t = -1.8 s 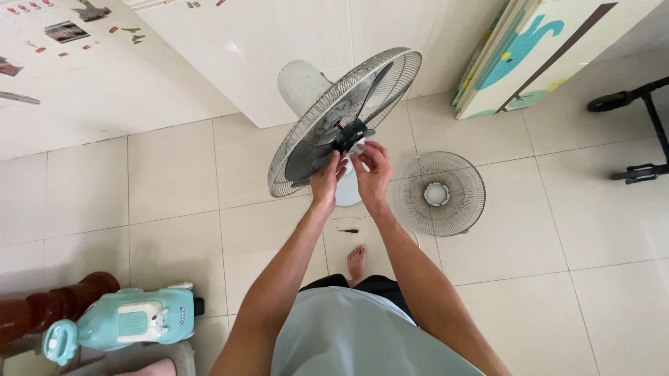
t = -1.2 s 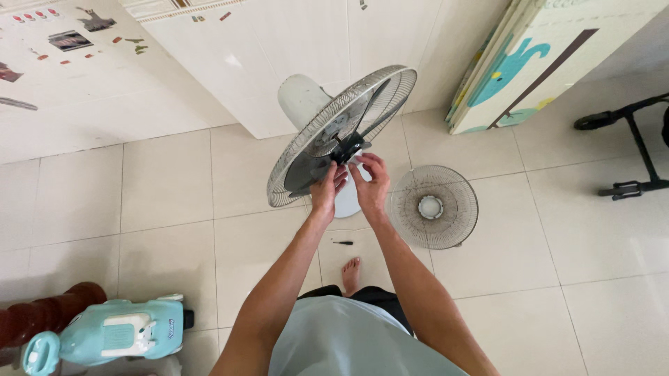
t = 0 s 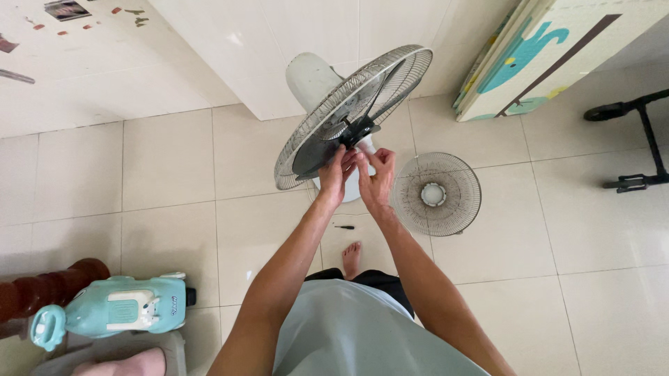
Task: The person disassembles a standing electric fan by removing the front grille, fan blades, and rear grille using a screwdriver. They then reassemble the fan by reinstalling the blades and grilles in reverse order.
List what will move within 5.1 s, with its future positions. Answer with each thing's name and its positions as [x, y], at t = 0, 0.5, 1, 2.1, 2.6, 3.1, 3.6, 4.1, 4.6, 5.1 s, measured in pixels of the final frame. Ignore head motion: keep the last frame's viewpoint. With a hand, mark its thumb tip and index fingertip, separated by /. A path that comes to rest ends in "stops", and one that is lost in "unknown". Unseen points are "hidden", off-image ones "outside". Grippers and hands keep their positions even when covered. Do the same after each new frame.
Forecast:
left hand: [342, 148]/[349, 149] [342, 147]/[349, 148] [345, 147]/[350, 149] [377, 179]/[379, 165] [333, 177]/[306, 160] [354, 193]/[355, 186] [387, 172]/[380, 145] [351, 172]/[330, 152] [337, 175]/[316, 159] [344, 178]/[341, 171]
right hand: [360, 157]/[365, 155] [375, 149]/[371, 149] [370, 144]/[371, 141] [360, 151]/[365, 144] [357, 148]/[367, 138] stops

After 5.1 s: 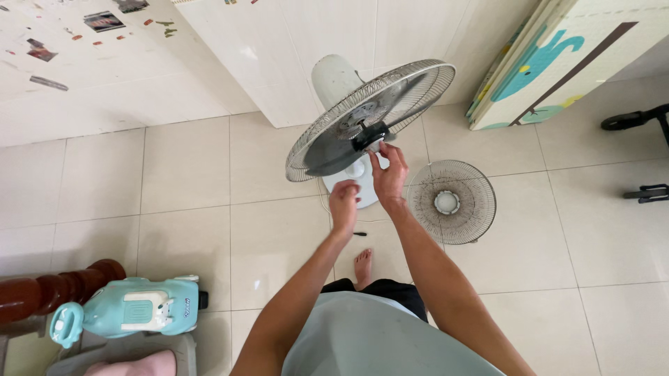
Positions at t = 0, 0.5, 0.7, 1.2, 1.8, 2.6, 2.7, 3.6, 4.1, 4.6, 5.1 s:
left hand: [355, 185]/[352, 179] [379, 174]/[384, 165] [344, 179]/[341, 177] [347, 157]/[340, 150] [364, 145]/[360, 145] stops
right hand: [371, 154]/[380, 144] [372, 153]/[378, 144] [370, 151]/[381, 144] [372, 149]/[384, 157] [377, 155]/[387, 158] [371, 159]/[382, 161] stops

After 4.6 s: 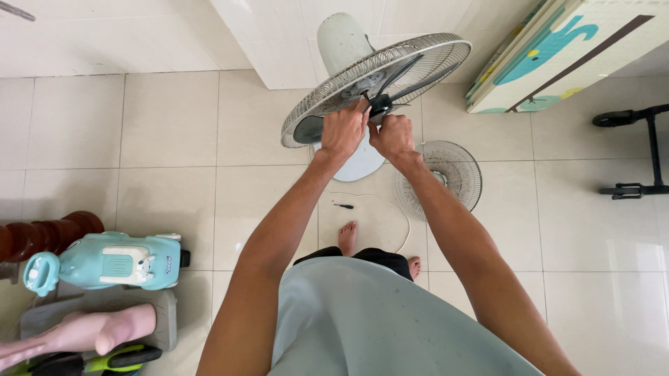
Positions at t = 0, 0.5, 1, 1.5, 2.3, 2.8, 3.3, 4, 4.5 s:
dark plastic fan blade: [378, 106] [377, 105] [337, 139] stops
round wire front grille: [439, 181] [439, 181] [439, 181] [439, 181] [443, 195] [453, 185] [447, 198] [435, 187] [438, 176]
left hand: [369, 109]/[362, 110] [367, 108]/[358, 108] [361, 159]/[356, 170] [418, 230]/[413, 218] [409, 253]/[406, 253] [404, 210]/[397, 207] [393, 193]/[391, 196] [418, 202]/[424, 188] [435, 223]/[436, 213]
right hand: [373, 125]/[383, 130] [370, 129]/[381, 131] [413, 162]/[418, 150] [438, 252]/[439, 256] [441, 243]/[438, 245] [457, 230]/[452, 232] [475, 261]/[474, 263] [431, 198]/[430, 189] [441, 217]/[446, 217]

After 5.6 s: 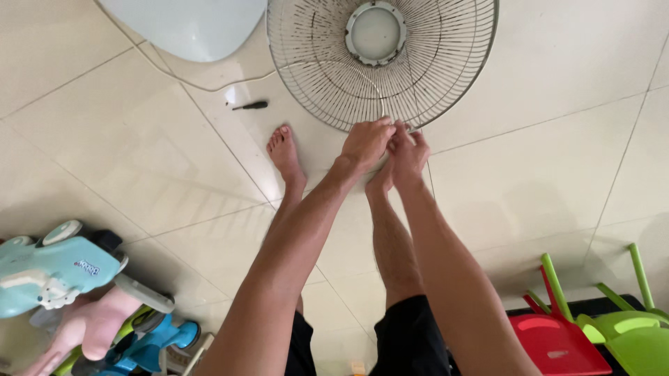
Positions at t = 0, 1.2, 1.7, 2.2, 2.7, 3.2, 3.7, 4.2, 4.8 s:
round wire front grille: [378, 37] [383, 45] [384, 44] [388, 51] [383, 51] [379, 49] [377, 52] [374, 44] [363, 46]
left hand: [386, 140]/[388, 137] [370, 127]/[387, 93] [372, 125]/[390, 92] [350, 119]/[370, 85] [358, 123]/[377, 81] [341, 112]/[366, 74] [355, 117]/[370, 69] [348, 100]/[368, 60] [353, 113]/[367, 66]
right hand: [403, 124]/[404, 128] [393, 132]/[397, 127] [384, 126]/[382, 128] [372, 133]/[369, 131] [365, 131]/[370, 126] [373, 127]/[373, 124] [364, 124]/[365, 124] [383, 119]/[380, 117] [367, 113]/[368, 114]

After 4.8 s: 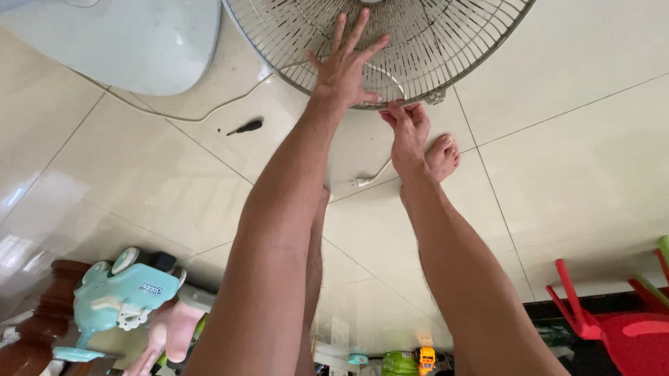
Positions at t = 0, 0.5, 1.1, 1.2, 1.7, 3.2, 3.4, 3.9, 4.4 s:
round wire front grille: [374, 13] [362, 16] [344, 21] [347, 11] [351, 13] [346, 11] [352, 7] [332, 6] outside
left hand: [377, 105]/[386, 38] [334, 72]/[346, 33] [345, 95]/[355, 27] [344, 96]/[355, 28] [332, 87]/[352, 26] [330, 91]/[334, 32] [333, 93]/[337, 32] [391, 156]/[367, 105] outside
right hand: [394, 102]/[396, 103] [381, 101]/[379, 98] [356, 98]/[351, 102] [356, 98]/[351, 102] [374, 104]/[367, 106] [325, 99]/[323, 101] [330, 100]/[329, 99] [358, 146]/[352, 152] outside

